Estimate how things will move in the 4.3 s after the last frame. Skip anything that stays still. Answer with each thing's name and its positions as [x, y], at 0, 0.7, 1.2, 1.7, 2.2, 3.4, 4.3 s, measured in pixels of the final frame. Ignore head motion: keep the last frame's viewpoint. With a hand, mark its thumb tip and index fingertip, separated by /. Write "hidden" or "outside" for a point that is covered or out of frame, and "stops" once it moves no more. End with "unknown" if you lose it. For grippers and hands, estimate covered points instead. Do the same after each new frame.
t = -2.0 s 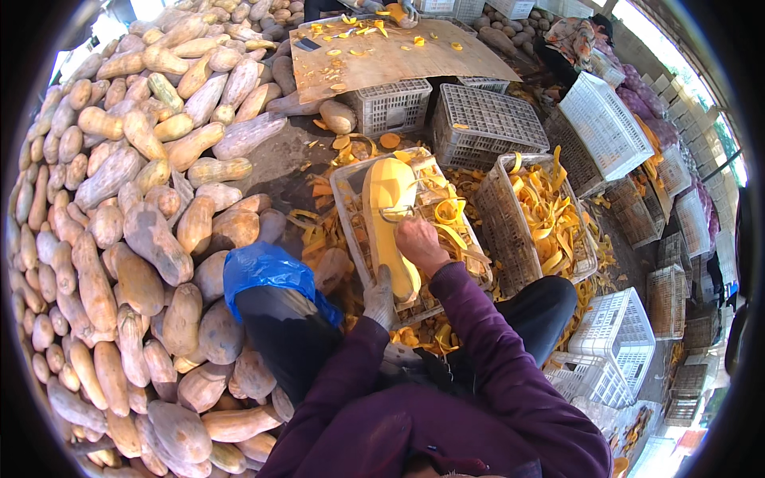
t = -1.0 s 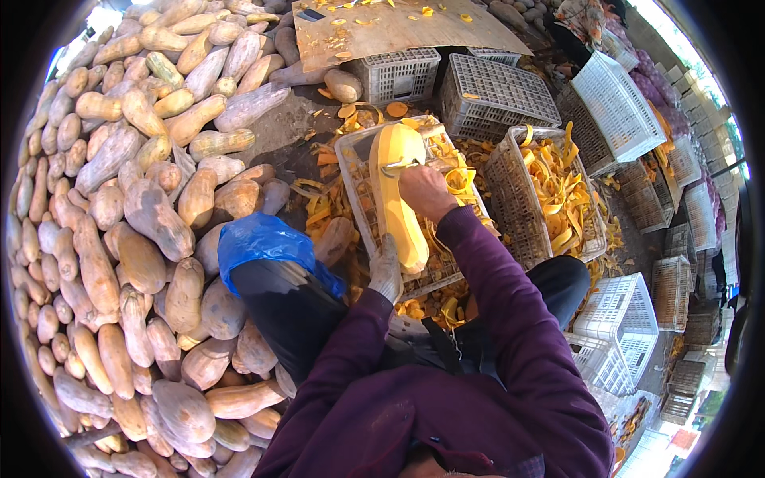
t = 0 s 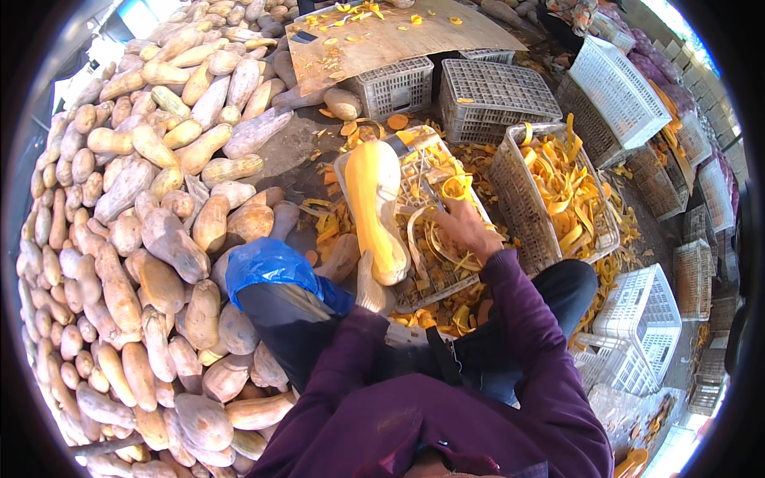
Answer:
metal hand peeler: [430, 196] [395, 167] [407, 275] [392, 142] [396, 196] [401, 226] [405, 223]
left hand: [367, 250]/[390, 246] [370, 259]/[388, 254] [368, 248]/[385, 242] [381, 257]/[396, 250] [386, 249]/[394, 245] [371, 242]/[392, 236] [375, 247]/[403, 243]
right hand: [436, 212]/[437, 212] [397, 184]/[402, 188] [421, 278]/[430, 280] [403, 148]/[410, 153] [398, 213]/[404, 217] [410, 244]/[419, 247] [415, 240]/[418, 238]

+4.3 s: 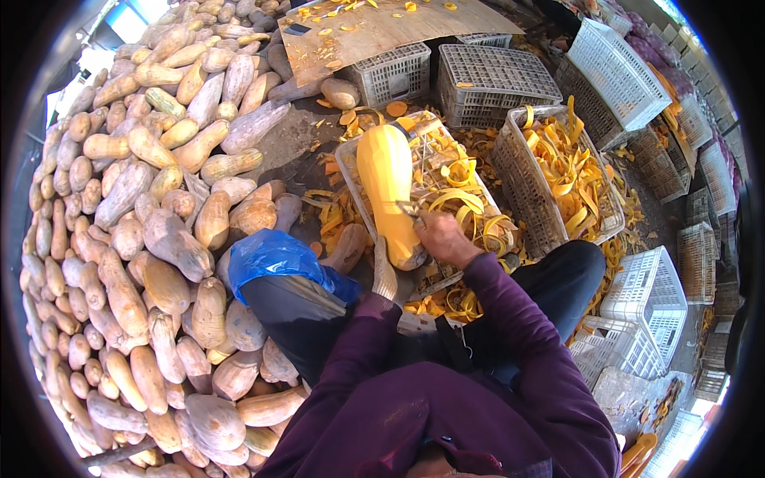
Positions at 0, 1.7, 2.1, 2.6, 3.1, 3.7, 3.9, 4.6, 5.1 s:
metal hand peeler: [410, 210] [399, 240] [421, 187] [400, 131] [399, 194] [417, 243] [409, 167] [412, 255] [415, 248]
left hand: [380, 236]/[408, 230] [378, 236]/[394, 227] [368, 244]/[394, 241] [372, 252]/[393, 250] [379, 245]/[397, 242] [378, 238]/[399, 234] [381, 240]/[401, 238] [383, 236]/[403, 229] [375, 238]/[401, 233]
right hand: [421, 227]/[423, 225] [408, 256]/[417, 260] [431, 201]/[437, 202] [410, 141]/[416, 141] [404, 211]/[409, 214] [431, 254]/[440, 260] [412, 188]/[416, 190] [421, 275]/[429, 276] [428, 259]/[437, 260]

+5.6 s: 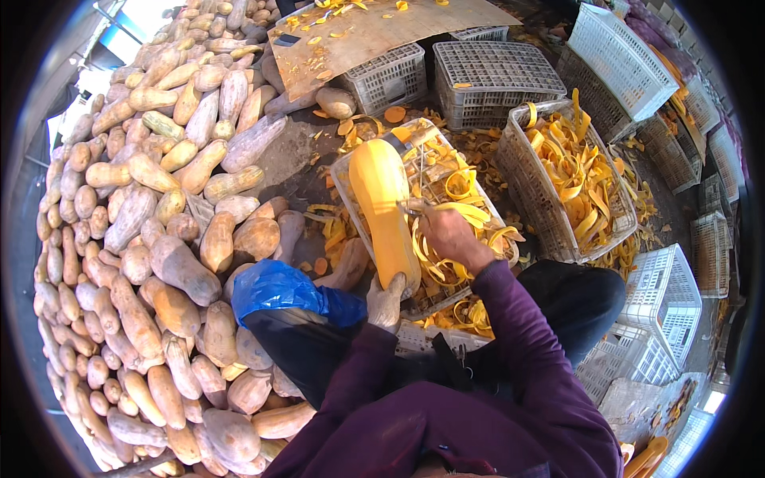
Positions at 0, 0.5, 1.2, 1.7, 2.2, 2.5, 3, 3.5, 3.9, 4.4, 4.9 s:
metal hand peeler: [414, 207] [399, 200] [377, 141] [396, 199] [422, 273] [372, 138] [391, 194] [426, 312] [398, 236] [395, 238] [409, 239]
left hand: [402, 273]/[392, 266] [406, 272]/[395, 266] [392, 279]/[393, 275] [393, 270]/[397, 267] [387, 263]/[398, 262] [395, 271]/[398, 269] [390, 264]/[398, 263] [381, 256]/[396, 254] [391, 275]/[379, 267] [400, 286]/[373, 249] [400, 279]/[373, 248]
right hand: [423, 221]/[427, 225] [410, 215]/[416, 220] [387, 146]/[396, 147] [405, 214]/[412, 218] [433, 270]/[444, 270] [387, 141]/[391, 142] [399, 210]/[408, 214] [441, 307]/[450, 306] [408, 245]/[420, 247] [404, 255]/[414, 249] [418, 252]/[420, 246]

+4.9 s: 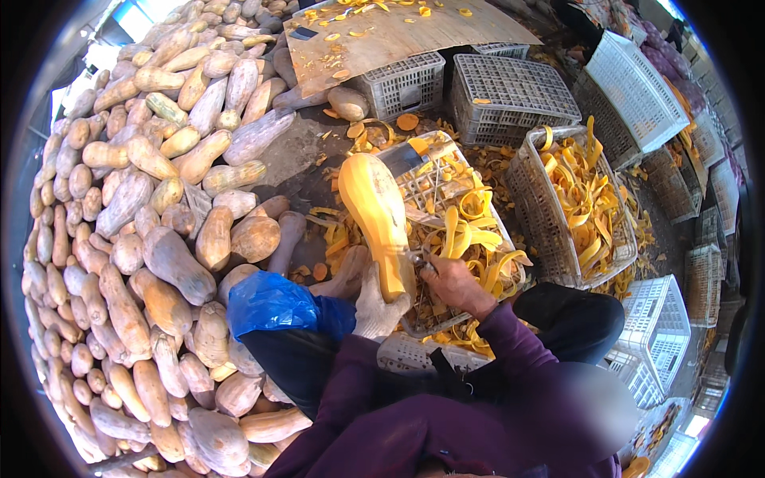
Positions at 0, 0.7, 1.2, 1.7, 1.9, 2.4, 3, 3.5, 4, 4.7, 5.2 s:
long peeled orange squash: [380, 221] [385, 223] [388, 220] [386, 216] [391, 222] [391, 225] [395, 225] [389, 224] [394, 222] [395, 222] [385, 222]
metal hand peeler: [415, 257] [384, 158] [401, 215] [418, 303] [407, 212] [407, 205] [417, 341] [407, 329] [432, 255] [408, 230] [443, 262]
left hand: [403, 297]/[377, 263] [418, 303]/[398, 264] [413, 298]/[390, 255] [406, 295]/[373, 253] [410, 309]/[377, 271] [408, 312]/[380, 276] [404, 301]/[384, 269] [401, 306]/[379, 272] [409, 299]/[383, 270] [408, 299]/[385, 270] [398, 294]/[378, 266]
right hand: [423, 271]/[425, 265] [394, 168]/[401, 173] [412, 238]/[416, 236] [430, 301]/[439, 308] [424, 226]/[435, 233] [417, 226]/[421, 229] [428, 339]/[437, 340] [411, 333]/[420, 332] [436, 265]/[443, 263] [419, 250]/[423, 254] [451, 273]/[462, 277]

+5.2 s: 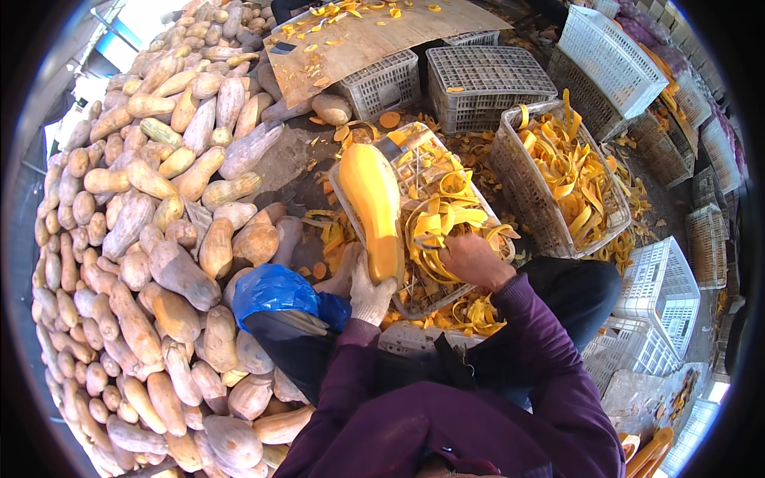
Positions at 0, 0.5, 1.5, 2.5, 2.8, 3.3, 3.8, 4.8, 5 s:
long peeled orange squash: [374, 210] [369, 215] [385, 210] [383, 207] [392, 210] [383, 205] [400, 213] [401, 211] [410, 205]
metal hand peeler: [432, 241] [365, 151] [405, 301] [408, 284] [416, 257] [405, 254] [428, 223] [409, 194] [409, 237]
left hand: [393, 277]/[372, 253] [394, 283]/[375, 256] [373, 258]/[368, 245] [375, 251]/[376, 240] [364, 252]/[365, 241] [403, 267]/[390, 245] [378, 274]/[364, 253] [387, 261]/[375, 252] [386, 254]/[380, 248]
right hand: [440, 251]/[452, 255] [378, 152]/[387, 153] [411, 313]/[420, 318] [414, 300]/[421, 295] [410, 288]/[417, 279] [412, 272]/[414, 270] [431, 235]/[433, 226] [417, 212]/[421, 207] [412, 256]/[417, 249]

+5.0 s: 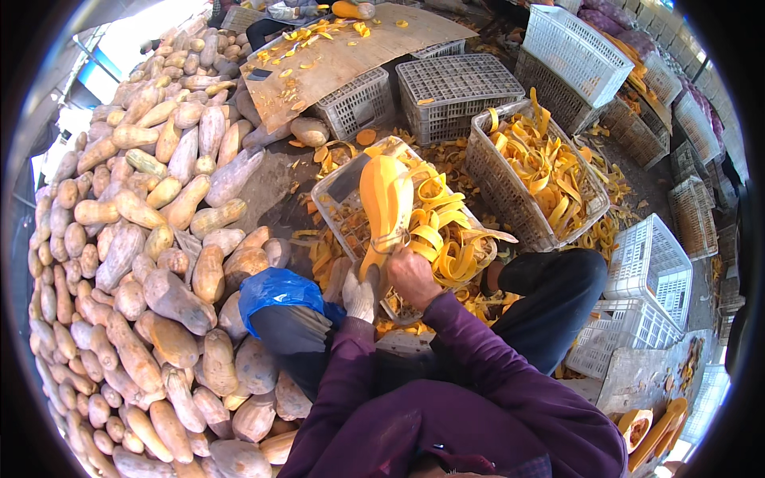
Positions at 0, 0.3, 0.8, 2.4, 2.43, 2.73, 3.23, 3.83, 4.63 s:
metal hand peeler: [388, 244] [377, 329] [393, 192] [439, 224] [435, 216] [395, 154] [392, 176] [415, 317] [394, 182]
left hand: [368, 264]/[362, 259] [357, 270]/[350, 260] [401, 302]/[375, 272] [409, 269]/[381, 244] [409, 265]/[382, 241] [414, 270]/[394, 244] [413, 267]/[392, 242] [375, 247]/[374, 242] [387, 263]/[383, 254]
right hand: [393, 263]/[397, 255] [391, 324]/[398, 321] [399, 205]/[404, 208] [440, 244]/[439, 231] [439, 231]/[437, 219] [409, 166]/[411, 167] [407, 189]/[407, 190] [430, 327]/[429, 322] [409, 196]/[412, 199]

